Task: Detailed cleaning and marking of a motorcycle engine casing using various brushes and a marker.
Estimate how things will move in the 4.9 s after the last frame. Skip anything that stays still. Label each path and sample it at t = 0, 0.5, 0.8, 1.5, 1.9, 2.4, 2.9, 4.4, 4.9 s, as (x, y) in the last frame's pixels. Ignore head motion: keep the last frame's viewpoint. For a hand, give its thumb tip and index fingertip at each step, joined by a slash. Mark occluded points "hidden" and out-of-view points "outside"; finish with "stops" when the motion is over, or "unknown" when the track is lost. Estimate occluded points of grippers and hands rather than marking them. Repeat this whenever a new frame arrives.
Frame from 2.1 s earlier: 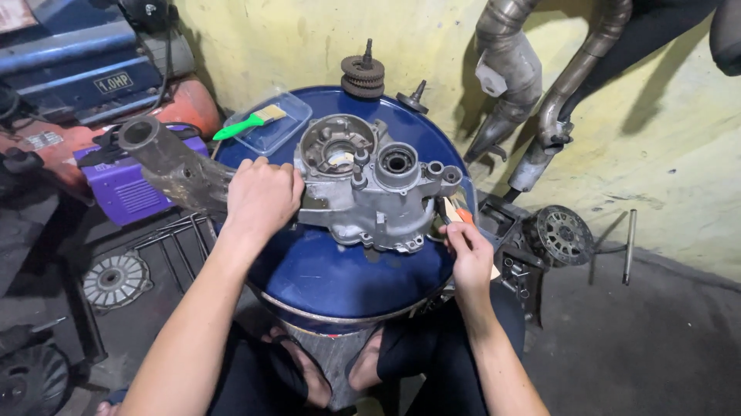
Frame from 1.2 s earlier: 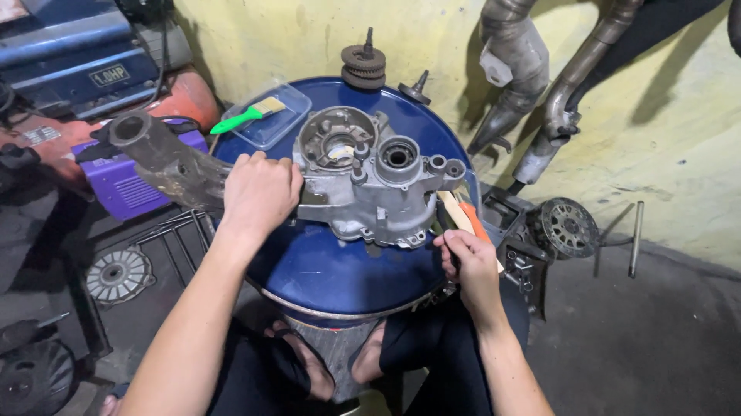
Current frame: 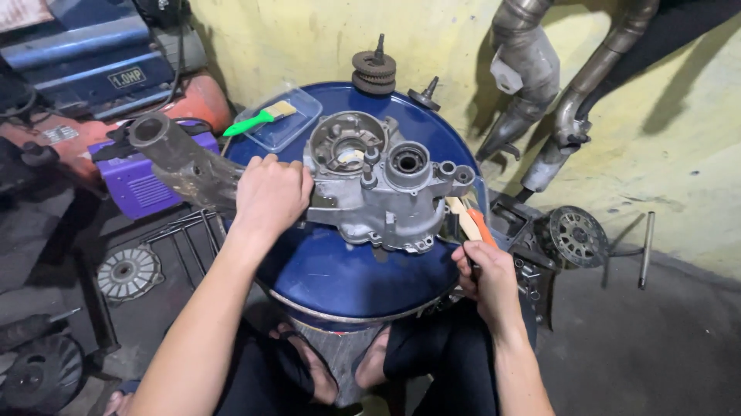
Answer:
right hand: (469, 242)/(454, 253) (467, 209)/(455, 217) (458, 230)/(448, 243) (463, 204)/(450, 215) (463, 235)/(453, 248) (463, 211)/(452, 221) (465, 226)/(455, 240) (466, 213)/(456, 228) (465, 220)/(457, 235)

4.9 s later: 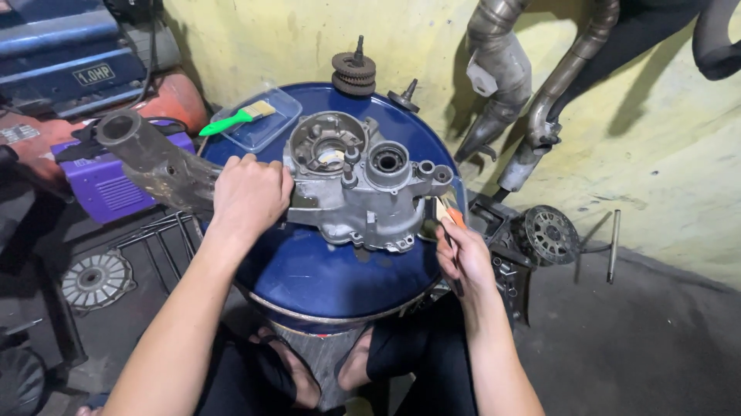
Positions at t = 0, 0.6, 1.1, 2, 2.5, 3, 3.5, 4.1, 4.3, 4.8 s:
small black wire brush: (448, 240) (447, 240) (450, 246) (453, 243) (452, 247) (451, 242) (447, 242) (438, 241) (434, 256) (442, 235)
right hand: (445, 218)/(436, 233) (443, 209)/(434, 222) (445, 219)/(436, 236) (447, 209)/(437, 224) (445, 223)/(436, 241) (448, 210)/(438, 226) (446, 224)/(439, 244) (441, 217)/(430, 243) (436, 247)/(424, 262) (450, 230)/(439, 240)

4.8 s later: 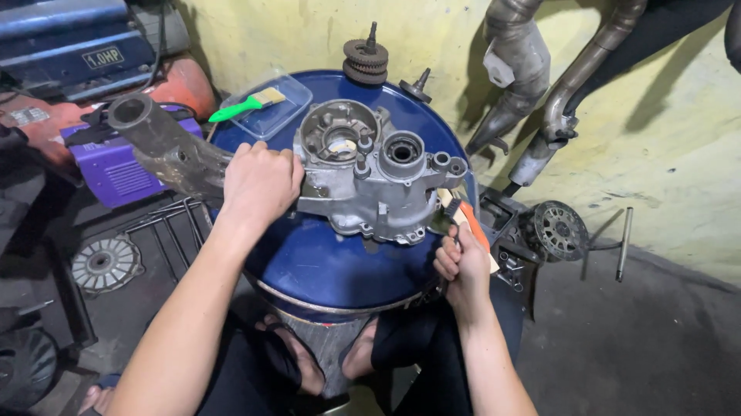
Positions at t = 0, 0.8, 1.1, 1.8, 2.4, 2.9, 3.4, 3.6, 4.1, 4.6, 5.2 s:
small black wire brush: (454, 226) (430, 269) (441, 240) (434, 256) (431, 256) (436, 239) (435, 247) (437, 263) (445, 228) (435, 251) (445, 227)
right hand: (463, 222)/(451, 232) (437, 252)/(427, 271) (449, 230)/(439, 247) (440, 240)/(431, 258) (441, 249)/(426, 268) (444, 234)/(434, 253) (445, 236)/(434, 259) (450, 256)/(438, 277) (454, 221)/(443, 236) (444, 243)/(432, 265) (457, 221)/(445, 237)

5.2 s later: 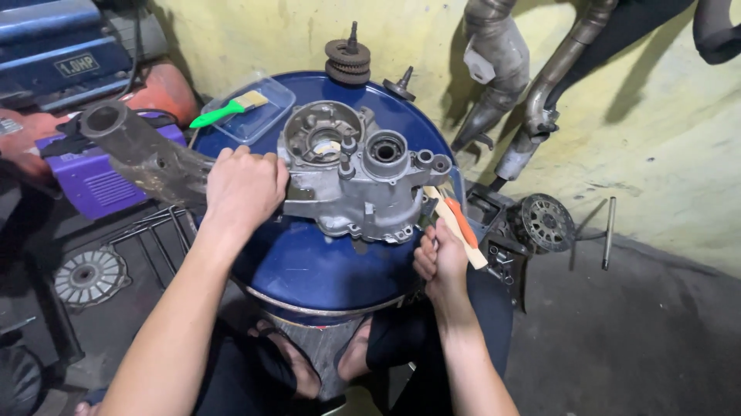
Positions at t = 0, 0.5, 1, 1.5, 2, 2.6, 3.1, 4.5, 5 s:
small black wire brush: (431, 224) (425, 234) (428, 235) (428, 226) (426, 250) (428, 231) (424, 237) (442, 212) (429, 248)
right hand: (443, 218)/(431, 234) (436, 226)/(423, 246) (436, 227)/(427, 248) (440, 221)/(426, 238) (434, 238)/(426, 263) (440, 225)/(428, 244) (434, 231)/(426, 254) (452, 213)/(438, 223) (439, 238)/(434, 263)

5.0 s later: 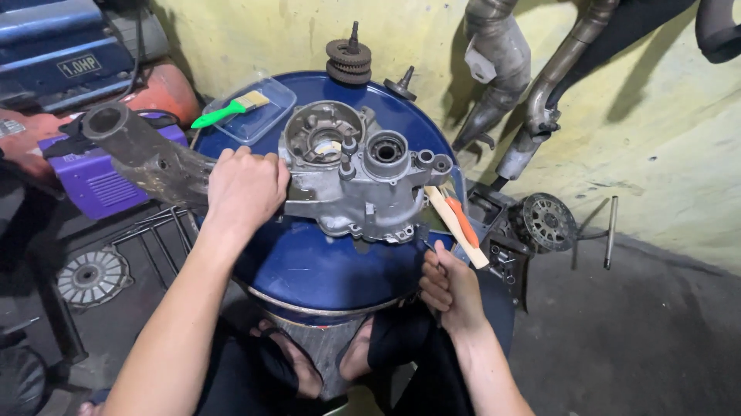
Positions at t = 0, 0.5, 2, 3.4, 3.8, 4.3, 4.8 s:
small black wire brush: (430, 248) (439, 213) (434, 215) (469, 189) (441, 205) hidden hidden
right hand: (440, 238)/(435, 263) (449, 212)/(437, 226) (451, 214)/(433, 233) (485, 189)/(468, 207) (444, 204)/(444, 214) (436, 224)/(431, 228) (435, 224)/(430, 231)

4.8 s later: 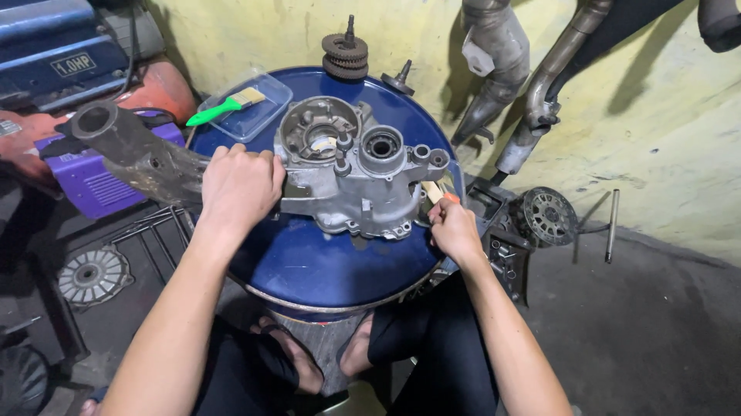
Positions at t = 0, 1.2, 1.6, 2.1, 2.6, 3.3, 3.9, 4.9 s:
small black wire brush: hidden (455, 194) (456, 197) (460, 220) (465, 171) (456, 209) (460, 165) (460, 175)
right hand: (431, 217)/(427, 224) (464, 191)/(456, 186) (468, 189)/(458, 182) (468, 216)/(458, 208) (473, 160)/(462, 155) (465, 208)/(455, 201) (468, 155)/(459, 151) (468, 171)/(458, 168)

